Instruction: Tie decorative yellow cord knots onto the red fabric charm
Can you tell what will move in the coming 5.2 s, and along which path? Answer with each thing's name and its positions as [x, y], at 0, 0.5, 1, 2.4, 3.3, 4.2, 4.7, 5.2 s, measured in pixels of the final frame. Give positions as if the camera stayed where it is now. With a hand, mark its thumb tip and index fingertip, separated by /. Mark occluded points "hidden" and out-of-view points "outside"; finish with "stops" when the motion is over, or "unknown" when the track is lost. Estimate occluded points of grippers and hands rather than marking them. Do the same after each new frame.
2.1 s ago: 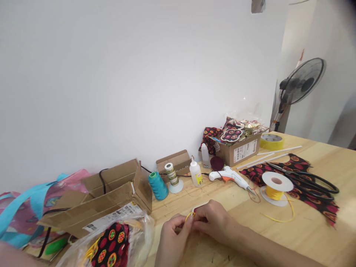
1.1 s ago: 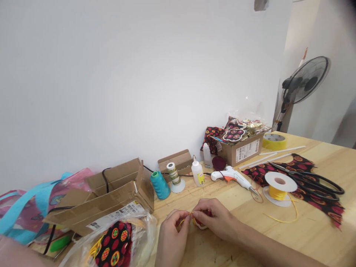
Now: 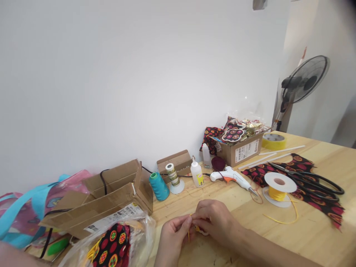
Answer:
red fabric charm with cream border: [200, 228] [200, 227] [201, 226] hidden hidden [202, 221] [204, 218] [205, 221]
knotted yellow cord: [190, 228] [189, 232] [190, 226] [193, 220] [190, 216] [194, 218] [194, 214] [195, 215]
left hand: [192, 216]/[198, 228] [192, 217]/[196, 225] [191, 215]/[196, 223] [195, 218]/[198, 221] [195, 217]/[193, 219] [192, 215]/[192, 217] [190, 214]/[192, 211] [195, 218]/[194, 214]
right hand: [196, 220]/[194, 229] [195, 222]/[194, 223] [197, 220]/[196, 223] [195, 215]/[193, 219] [196, 216]/[193, 217] [199, 213]/[197, 217] [194, 200]/[198, 205] [194, 200]/[197, 209]

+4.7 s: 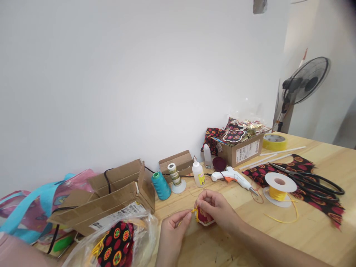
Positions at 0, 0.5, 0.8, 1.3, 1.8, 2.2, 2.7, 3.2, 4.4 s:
red fabric charm with cream border: [205, 217] [206, 219] [207, 222] [208, 228] [208, 227] [208, 226] [207, 229] [209, 226] [205, 218]
knotted yellow cord: [196, 212] [196, 214] [197, 219] [200, 224] [200, 222] [199, 220] [199, 223] [200, 220] [197, 211]
left hand: [192, 213]/[193, 210] [196, 217]/[196, 212] [196, 215]/[199, 216] [199, 218]/[202, 224] [197, 219]/[199, 222] [202, 221]/[202, 220] [199, 218]/[202, 220] [200, 220]/[202, 219] [194, 211]/[200, 206]
right hand: [196, 199]/[199, 204] [196, 199]/[199, 207] [195, 203]/[198, 208] [196, 207]/[199, 210] [196, 204]/[200, 208] [197, 201]/[201, 207] [195, 209]/[200, 212] [197, 201]/[200, 209] [195, 202]/[198, 211]

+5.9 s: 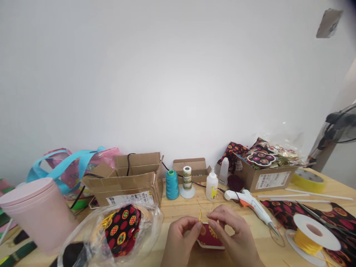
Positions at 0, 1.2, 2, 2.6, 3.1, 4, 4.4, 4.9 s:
red fabric charm with cream border: [210, 237] [210, 238] [210, 240] [215, 246] [214, 254] [216, 252] [212, 253] [213, 253]
knotted yellow cord: [201, 220] [206, 221] [203, 225] [205, 222] [205, 220] [203, 226] [198, 213] [197, 221]
left hand: [201, 223]/[204, 228] [207, 223]/[212, 237] [204, 224]/[208, 235] [205, 224]/[208, 230] [206, 221]/[208, 238] [204, 224]/[206, 228] [198, 218]/[201, 222] [199, 217]/[205, 219]
right hand: [212, 222]/[208, 221] [212, 226]/[209, 232] [208, 222]/[207, 227] [207, 216]/[207, 217] [211, 223]/[205, 224] [216, 216]/[210, 204] [206, 215]/[204, 218] [203, 225]/[200, 230]

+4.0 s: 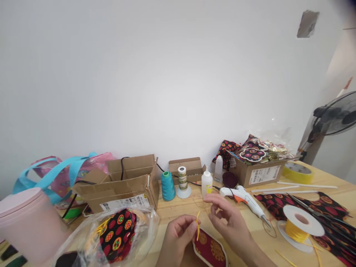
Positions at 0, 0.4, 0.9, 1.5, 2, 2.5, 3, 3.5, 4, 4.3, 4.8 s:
red fabric charm with cream border: [210, 249] [206, 250] [208, 251] [213, 255] [212, 255] [209, 258] [205, 258] [208, 259] [206, 257] [210, 259] [211, 261]
knotted yellow cord: [197, 225] [193, 213] [191, 221] [195, 221] [192, 224] [192, 228] [192, 228] [196, 221] [195, 223] [201, 220] [208, 221]
left hand: [198, 223]/[201, 227] [192, 217]/[196, 221] [193, 216]/[200, 218] [200, 228]/[199, 214] [192, 219]/[188, 208] [194, 219]/[192, 207] [192, 221]/[191, 207] [195, 223]/[190, 198] [192, 219]/[178, 192] [196, 224]/[181, 195] [210, 234]/[215, 243]
right hand: [209, 214]/[203, 203] [201, 213]/[198, 217] [197, 224]/[194, 229] [200, 219]/[203, 220] [195, 233]/[194, 231] [196, 240]/[198, 249] [192, 237]/[197, 249] [202, 214]/[198, 212] [197, 225]/[197, 241] [200, 224]/[202, 239] [206, 211]/[211, 218]

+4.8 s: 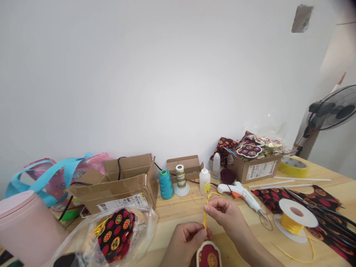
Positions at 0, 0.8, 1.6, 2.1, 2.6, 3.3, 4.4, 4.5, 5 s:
red fabric charm with cream border: [209, 256] [215, 252] [212, 255] [210, 256] [200, 253] [210, 253] [207, 262] [209, 263] [205, 258]
knotted yellow cord: [206, 217] [212, 213] [208, 216] [211, 221] [205, 217] [209, 219] [202, 237] [202, 237] [199, 232]
left hand: [207, 230]/[212, 239] [214, 240]/[213, 233] [207, 234]/[204, 239] [207, 230]/[217, 237] [205, 232]/[202, 238] [213, 258]/[210, 229] [207, 228]/[207, 233] [205, 226]/[208, 236] [197, 218]/[203, 225]
right hand: [203, 207]/[209, 215] [211, 199]/[215, 209] [208, 203]/[212, 211] [209, 202]/[215, 212] [206, 205]/[213, 213] [206, 200]/[215, 211] [199, 213]/[204, 221] [199, 211]/[204, 220] [202, 206]/[206, 215]

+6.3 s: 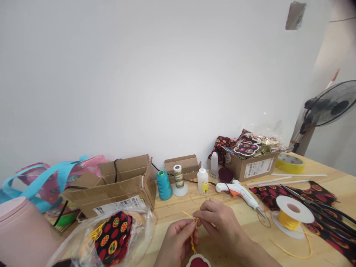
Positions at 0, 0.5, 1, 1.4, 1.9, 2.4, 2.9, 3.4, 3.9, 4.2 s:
left hand: [197, 222]/[199, 231] [196, 222]/[195, 234] [196, 222]/[197, 237] [194, 220]/[197, 234] [194, 223]/[197, 231] [197, 222]/[200, 237] [191, 219]/[196, 223] stops
right hand: [202, 217]/[193, 218] [199, 220]/[192, 226] [197, 221]/[191, 223] [199, 211]/[196, 212] [198, 220]/[195, 224] [199, 219]/[196, 223] [205, 199]/[203, 200] [198, 224]/[190, 223] [197, 235]/[190, 224] [198, 232]/[190, 222]

